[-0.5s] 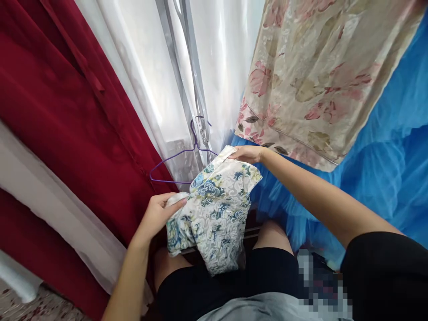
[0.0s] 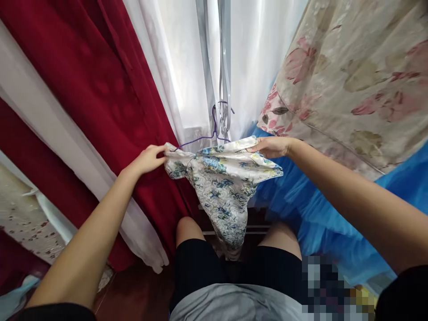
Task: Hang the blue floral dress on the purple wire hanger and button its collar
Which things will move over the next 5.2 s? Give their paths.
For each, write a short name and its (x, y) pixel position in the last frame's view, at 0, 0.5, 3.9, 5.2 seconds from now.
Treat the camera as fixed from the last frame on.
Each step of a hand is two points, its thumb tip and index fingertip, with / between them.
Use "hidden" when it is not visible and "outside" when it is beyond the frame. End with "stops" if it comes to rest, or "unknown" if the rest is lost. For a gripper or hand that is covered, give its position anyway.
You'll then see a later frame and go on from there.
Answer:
blue floral dress: (224, 187) (223, 195) (228, 202) (235, 192)
purple wire hanger: (214, 143) (215, 144) (238, 147) (238, 147)
right hand: (248, 152)/(246, 148) (253, 157)/(251, 164) (240, 221)/(242, 232) (237, 181)/(237, 193)

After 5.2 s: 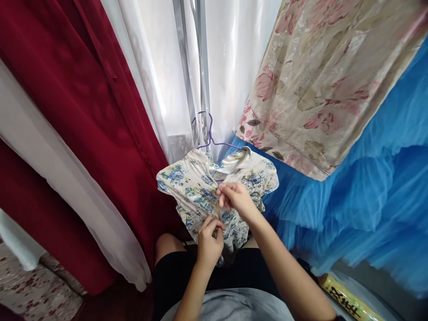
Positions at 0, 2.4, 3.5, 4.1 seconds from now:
blue floral dress: (215, 196) (227, 234) (280, 254) (254, 194)
left hand: (219, 228)/(225, 230) (225, 217)/(218, 196) (250, 260)/(243, 262) (235, 226)/(237, 226)
right hand: (217, 185)/(217, 197) (245, 207)/(224, 216) (286, 233)/(295, 232) (258, 141)/(262, 145)

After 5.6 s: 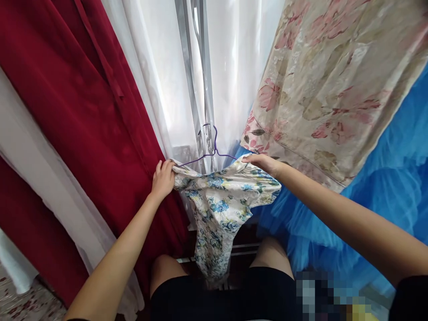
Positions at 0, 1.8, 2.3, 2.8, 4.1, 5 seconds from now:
blue floral dress: (221, 210) (152, 246) (201, 223) (203, 229) (210, 217) (207, 218)
purple wire hanger: (214, 159) (161, 181) (202, 159) (201, 169) stops
left hand: (173, 173)/(177, 165) (205, 154)/(209, 170) (244, 141)/(260, 154) (192, 246)/(209, 227) (221, 250)/(221, 257) (192, 171)/(196, 171)

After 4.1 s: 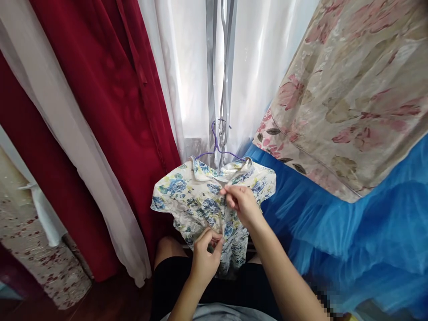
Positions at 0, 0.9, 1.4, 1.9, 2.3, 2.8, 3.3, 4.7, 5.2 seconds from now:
blue floral dress: (214, 205) (213, 205) (217, 218) (232, 250) (261, 250) (233, 213) (214, 209) (200, 228) (141, 266)
purple wire hanger: (217, 154) (217, 154) (217, 154) (217, 154) (217, 154) (217, 154) (217, 154) (160, 170) (186, 207)
left hand: (220, 237)/(221, 243) (204, 159)/(207, 159) (167, 197)/(168, 201) (239, 212)/(244, 214) (242, 266)/(233, 262) (215, 214)/(208, 225) (164, 185)/(166, 185) (165, 154)/(169, 169) (243, 180)/(247, 176)
right hand: (225, 192)/(223, 204) (218, 182)/(222, 194) (225, 216)/(227, 229) (251, 218)/(231, 236) (271, 227)/(272, 224) (251, 155)/(252, 159) (245, 167)/(246, 168) (240, 230)/(217, 216) (231, 223)/(228, 190)

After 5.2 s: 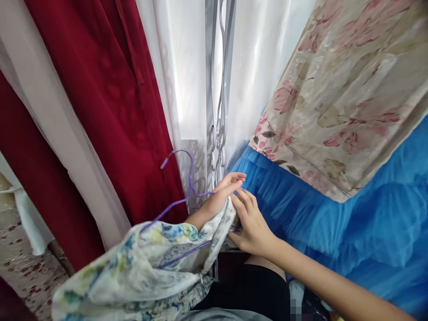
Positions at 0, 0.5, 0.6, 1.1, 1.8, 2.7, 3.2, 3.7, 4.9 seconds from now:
blue floral dress: (140, 272) (219, 202) (215, 206) (228, 215) (217, 212) (220, 206) (226, 210) (234, 215) (248, 263)
purple wire hanger: (187, 210) (240, 148) (231, 149) (230, 159) stops
left hand: (243, 182)/(246, 177) (208, 187)/(215, 195) (190, 198)/(206, 195) (204, 233)/(202, 229) (195, 238)/(185, 231) (226, 240)/(228, 241) (220, 162)/(222, 164) (189, 204)/(187, 209) (204, 261)/(200, 261)
right hand: (231, 225)/(228, 192) (266, 183)/(271, 153) (260, 179)/(263, 149) (279, 208)/(284, 192) (231, 231)/(232, 241) (236, 168)/(234, 174) (233, 179)/(235, 187) (245, 208)/(247, 213) (272, 245)/(270, 245)

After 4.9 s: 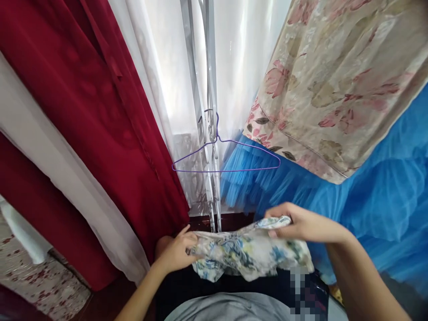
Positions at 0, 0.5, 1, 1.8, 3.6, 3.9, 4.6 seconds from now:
blue floral dress: (247, 252) (210, 205) (209, 210) (228, 208) hidden hidden hidden
purple wire hanger: (222, 152) (222, 152) (222, 152) (225, 148) hidden hidden (210, 157)
left hand: (206, 254)/(202, 255) (165, 178)/(169, 177) (188, 158)/(190, 156) (189, 160)/(185, 165) unknown
right hand: (270, 234)/(268, 234) (225, 170)/(233, 177) (222, 178)/(229, 186) (272, 170)/(268, 158) (254, 284)/(226, 255) (255, 214)/(243, 216) (225, 225)/(224, 224)

